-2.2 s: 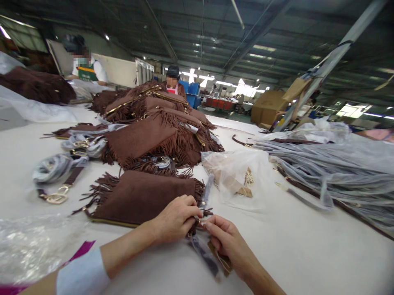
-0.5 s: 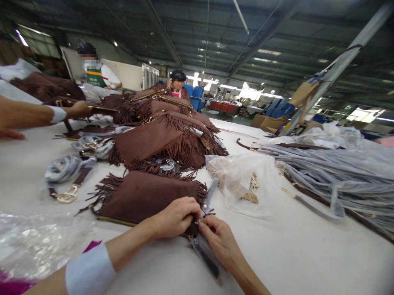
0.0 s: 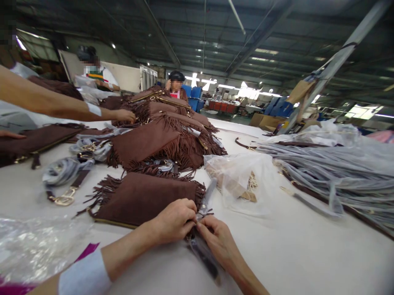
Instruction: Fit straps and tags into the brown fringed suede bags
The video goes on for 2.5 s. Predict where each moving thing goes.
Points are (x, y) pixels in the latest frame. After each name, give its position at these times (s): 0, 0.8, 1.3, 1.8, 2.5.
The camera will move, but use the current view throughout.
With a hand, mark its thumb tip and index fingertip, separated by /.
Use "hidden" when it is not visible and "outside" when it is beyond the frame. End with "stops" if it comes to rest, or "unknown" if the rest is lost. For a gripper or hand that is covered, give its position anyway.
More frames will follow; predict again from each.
left hand: (194, 224)/(193, 230) (201, 217)/(200, 216) (199, 214)/(197, 219) (203, 210)/(197, 215) (201, 208)/(203, 208)
right hand: (197, 223)/(199, 235) (201, 215)/(202, 227) (205, 213)/(206, 227) (211, 239)/(198, 223) (218, 239)/(210, 227)

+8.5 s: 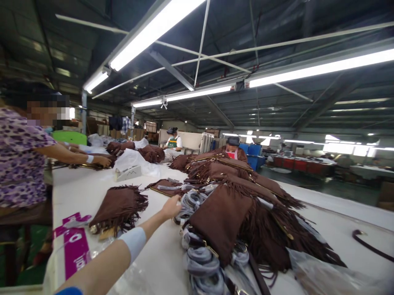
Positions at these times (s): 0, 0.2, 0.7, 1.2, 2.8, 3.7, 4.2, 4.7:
left hand: (184, 206)/(186, 202) (190, 219)/(189, 217) outside/(160, 261) (140, 293)/outside outside outside outside outside

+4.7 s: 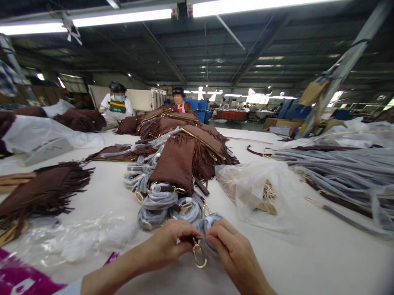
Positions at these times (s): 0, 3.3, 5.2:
brown fringed suede bag: (175, 163) (237, 238) (244, 240)
left hand: (194, 247)/(204, 244) (203, 244)/(209, 223) (216, 222)/(212, 223)
right hand: (210, 234)/(206, 245) (258, 236)/(256, 248) unknown

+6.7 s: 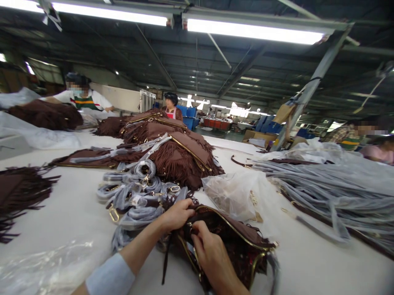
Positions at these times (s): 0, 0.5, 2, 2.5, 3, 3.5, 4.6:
brown fringed suede bag: (227, 242) (231, 246) (228, 247) (229, 245) (235, 247) (240, 248) (239, 248)
coiled strap in grey wrapping: (214, 286) (210, 279) (207, 274) (210, 282) (207, 280) (210, 272) (208, 276)
left hand: (192, 214)/(195, 213) (194, 218)/(205, 226) (187, 235)/(196, 234) (195, 221)/(196, 227) (209, 224)/(207, 224) (212, 227)/(208, 219) (205, 234)/(206, 247)
right hand: (197, 235)/(191, 234) (205, 243)/(202, 246) (193, 236)/(195, 245) (204, 244)/(205, 246) (216, 257)/(210, 240) (218, 231)/(214, 234) (215, 231)/(214, 240)

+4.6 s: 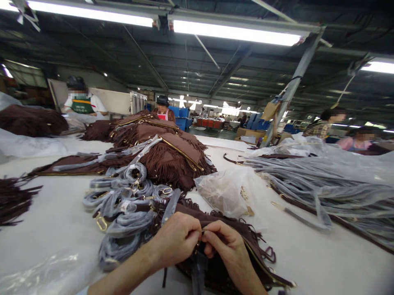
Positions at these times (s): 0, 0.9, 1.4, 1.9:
brown fringed suede bag: (228, 246) (223, 248) (217, 250) (219, 252)
coiled strap in grey wrapping: (198, 277) outside (210, 294) (211, 283)
left hand: (195, 235)/(196, 248) (200, 232)/(203, 243) (190, 246)/(202, 248) (194, 240)/(212, 243)
right hand: (204, 231)/(204, 240) (213, 250)/(205, 234) unknown

